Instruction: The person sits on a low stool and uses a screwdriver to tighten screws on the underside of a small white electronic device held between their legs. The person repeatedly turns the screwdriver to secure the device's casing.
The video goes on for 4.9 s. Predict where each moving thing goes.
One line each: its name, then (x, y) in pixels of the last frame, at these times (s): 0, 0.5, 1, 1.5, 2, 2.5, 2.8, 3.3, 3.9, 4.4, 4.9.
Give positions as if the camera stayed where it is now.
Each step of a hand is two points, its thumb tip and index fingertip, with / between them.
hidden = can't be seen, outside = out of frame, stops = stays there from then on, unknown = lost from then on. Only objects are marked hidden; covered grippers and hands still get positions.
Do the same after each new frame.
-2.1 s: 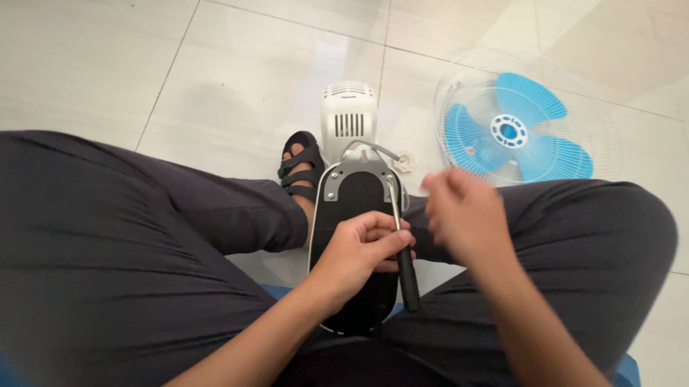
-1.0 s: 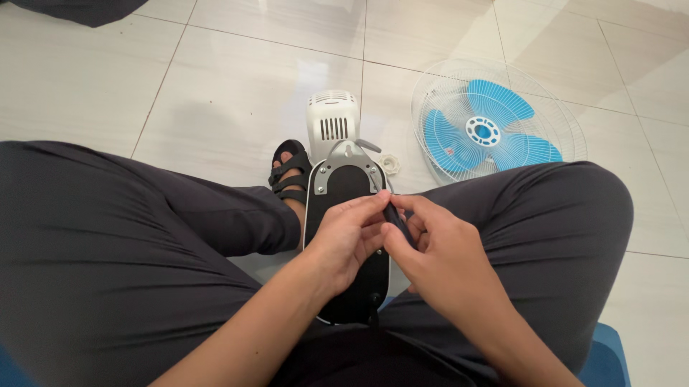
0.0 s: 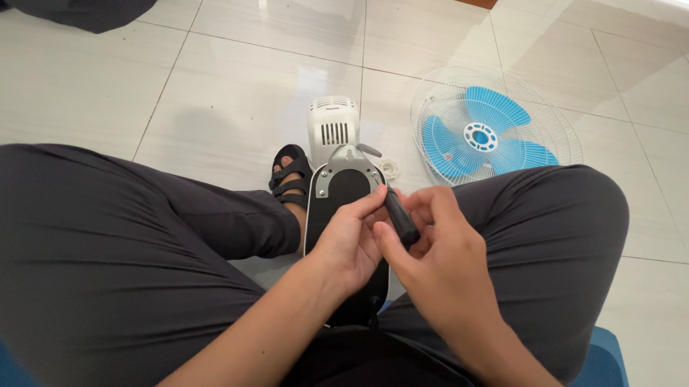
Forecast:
black-handled screwdriver: (394, 207) (394, 200) (401, 193) (400, 191) (408, 194) (399, 190) (403, 190) (396, 193) (439, 187) (430, 189) (433, 192)
white fan body with black base plate: (343, 210) (343, 210) (343, 210) (343, 210) (343, 210) (343, 210) (349, 209) (345, 213) (368, 212) stops
left hand: (379, 184)/(395, 194) (374, 183)/(394, 191) (387, 170)/(396, 191) (383, 170)/(396, 186) (393, 180)/(403, 181) (389, 172)/(400, 178) (378, 165)/(364, 184) (355, 153)/(365, 136) (409, 168)/(407, 171) (406, 170)/(405, 174) (378, 151)/(385, 161)
right hand: (381, 228)/(406, 206) (392, 219)/(406, 194) (392, 205)/(423, 186) (401, 204)/(408, 183) (401, 193)/(419, 189) (384, 191)/(405, 195) (414, 192)/(424, 198) (402, 187)/(379, 200) (444, 181)/(429, 195) (437, 202)/(437, 206) (435, 200)/(437, 183)

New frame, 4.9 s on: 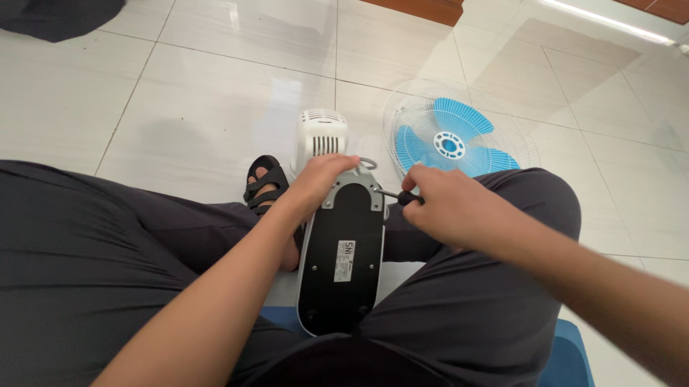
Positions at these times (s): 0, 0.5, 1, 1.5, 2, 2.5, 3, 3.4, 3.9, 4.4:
black-handled screwdriver: (407, 198) (388, 197) (379, 192) (377, 192) (377, 194) (378, 193) (387, 193) (379, 185) (380, 191) (391, 191)
white fan body with black base plate: (342, 219) (329, 220) stops
left hand: (354, 159)/(361, 168) (325, 154)/(316, 158) (361, 200)/(364, 176) (361, 191)/(362, 178) (361, 190)/(359, 181) (360, 190)/(360, 181) (361, 187)/(362, 177) (363, 187)/(361, 176) (362, 189)/(360, 177) (376, 174)/(382, 206)
right hand: (409, 205)/(411, 189) (393, 200)/(399, 182) (375, 186)/(397, 194) (373, 203)/(390, 192) (377, 181)/(397, 194) (367, 203)/(386, 191) (373, 181)/(398, 203) (379, 188)/(403, 188) (384, 201)/(411, 199) (382, 199)/(409, 197)

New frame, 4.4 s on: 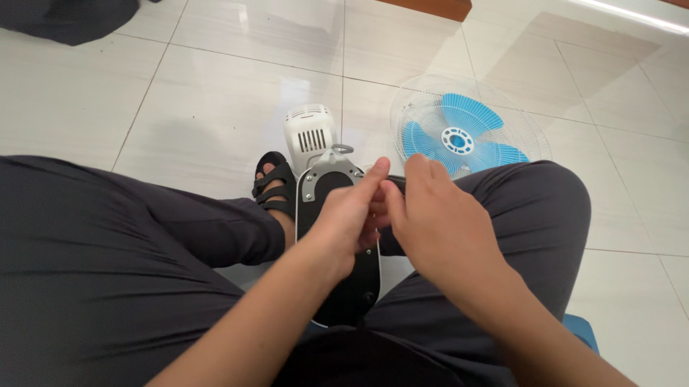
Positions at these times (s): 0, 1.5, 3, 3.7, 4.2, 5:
black-handled screwdriver: (396, 183) (351, 211) (406, 204) (388, 207) stops
white fan body with black base plate: (334, 214) (310, 210) (347, 216) (342, 212) (344, 216) (346, 220)
left hand: (381, 167)/(388, 199) (308, 159)/(294, 140) (361, 181)/(360, 174) (349, 182)/(347, 172) stops
right hand: (388, 190)/(415, 189) (376, 250)/(363, 259) (404, 207)/(400, 199) (383, 211)/(380, 202) stops

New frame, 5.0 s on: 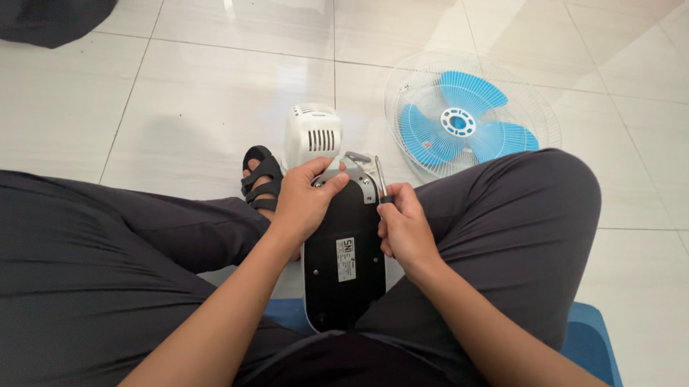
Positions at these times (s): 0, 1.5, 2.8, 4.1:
black-handled screwdriver: (386, 200) (392, 182) (404, 183) (411, 182)
left hand: (345, 176)/(342, 165) (362, 168)/(361, 170) (356, 185)/(377, 178) (353, 182)/(377, 174)
right hand: (380, 204)/(378, 195) (395, 190)/(395, 196) (391, 183)/(389, 187) (396, 187)/(388, 185)

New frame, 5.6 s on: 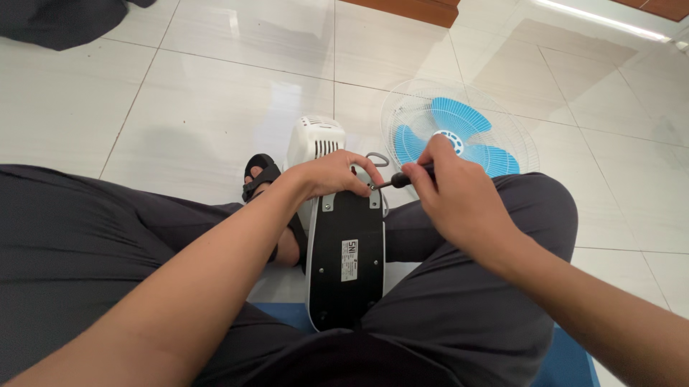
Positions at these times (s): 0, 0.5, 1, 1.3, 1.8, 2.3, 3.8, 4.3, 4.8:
black-handled screwdriver: (404, 178) (403, 184) (402, 193) (405, 189) (407, 186) (407, 183) (403, 198) (393, 187) (411, 194)
right hand: (407, 169)/(427, 171) (417, 169)/(429, 178) (411, 196)/(421, 189) (420, 179)/(434, 183) (423, 173)/(439, 185) (427, 193)/(423, 181) (408, 203)/(421, 207) (413, 200)/(397, 192) (403, 196)/(396, 202)

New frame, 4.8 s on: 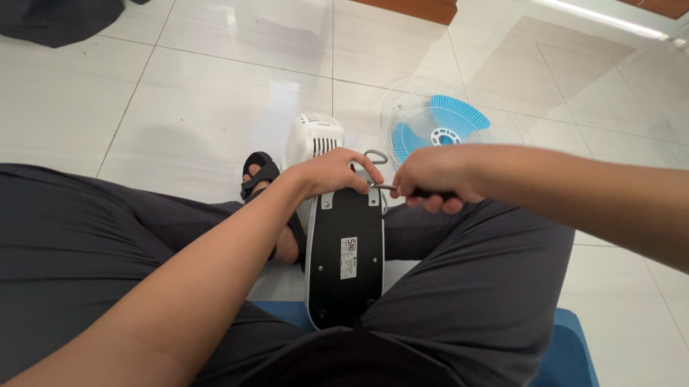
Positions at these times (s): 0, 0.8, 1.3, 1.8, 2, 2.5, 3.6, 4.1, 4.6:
black-handled screwdriver: (412, 191) (392, 186) (417, 187) (419, 214) (422, 215) (420, 216) (407, 193) (412, 186) (413, 200)
right hand: (405, 193)/(398, 199) (414, 203)/(387, 177) (404, 187)/(393, 186) (404, 204)/(396, 210) (407, 205)/(400, 210) (403, 204)/(398, 208) (416, 190)/(438, 208) (408, 183)/(425, 178) (413, 199)/(429, 203)

